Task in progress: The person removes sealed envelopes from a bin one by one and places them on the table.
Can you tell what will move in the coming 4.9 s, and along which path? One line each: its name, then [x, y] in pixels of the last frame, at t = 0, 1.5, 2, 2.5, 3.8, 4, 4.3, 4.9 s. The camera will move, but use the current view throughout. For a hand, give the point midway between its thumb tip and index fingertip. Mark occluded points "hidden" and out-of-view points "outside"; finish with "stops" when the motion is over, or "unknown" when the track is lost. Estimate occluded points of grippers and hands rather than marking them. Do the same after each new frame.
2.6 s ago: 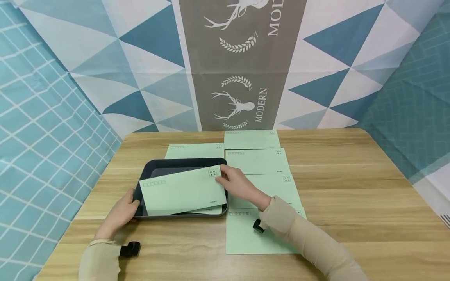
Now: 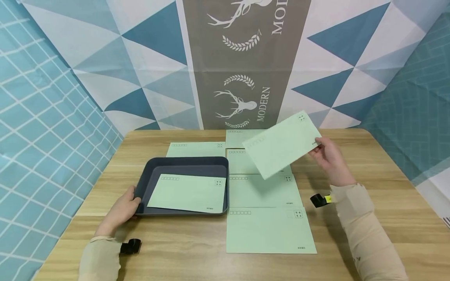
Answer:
light green envelope: [283, 144] hidden [313, 137] [309, 139] stops

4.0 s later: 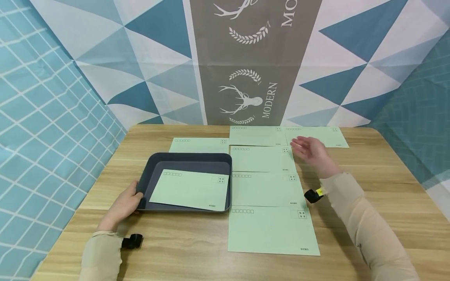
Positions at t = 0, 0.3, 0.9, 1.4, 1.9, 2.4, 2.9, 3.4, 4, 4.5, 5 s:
light green envelope: [190, 190] [190, 190] [190, 190] [190, 190] [190, 190] [190, 190] [190, 190] [189, 189] [186, 190] [183, 193] [180, 192]
right hand: [298, 136] [268, 149] [223, 171] [212, 181] [213, 186] [214, 187] [214, 186] [215, 187] [213, 190] [216, 207] [217, 197]

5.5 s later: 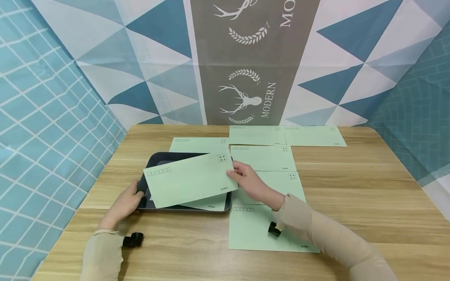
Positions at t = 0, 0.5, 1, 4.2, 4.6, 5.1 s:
light green envelope: [191, 180] [206, 177] [230, 168] [330, 156] [328, 158] [326, 157]
right hand: [220, 172] [239, 161] [259, 157] [363, 161] [360, 166] [354, 164]

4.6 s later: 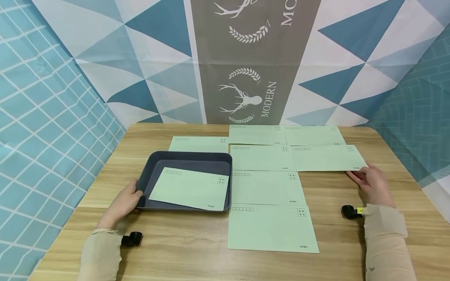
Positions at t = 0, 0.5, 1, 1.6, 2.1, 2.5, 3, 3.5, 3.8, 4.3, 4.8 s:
right hand: [360, 166] [354, 164] [351, 166] [338, 160] [307, 152] [275, 155] [239, 161] [217, 172] [209, 178] [214, 188] [213, 185]

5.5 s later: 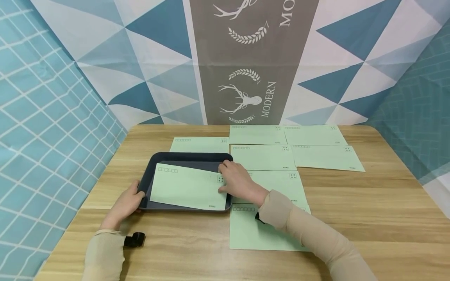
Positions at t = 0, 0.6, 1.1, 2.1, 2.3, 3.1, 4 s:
light green envelope: [189, 187] [187, 189] [184, 193] [181, 192] [183, 188] [218, 174] [273, 164]
right hand: [215, 185] [213, 190] [212, 199] [220, 200] [220, 192] [253, 164] [310, 157]

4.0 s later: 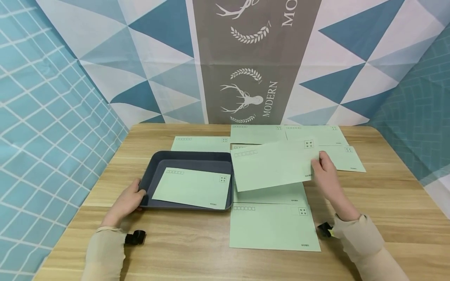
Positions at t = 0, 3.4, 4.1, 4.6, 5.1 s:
light green envelope: [274, 164] [341, 187] stops
right hand: [311, 157] [361, 174] [254, 165] [218, 181] [216, 185]

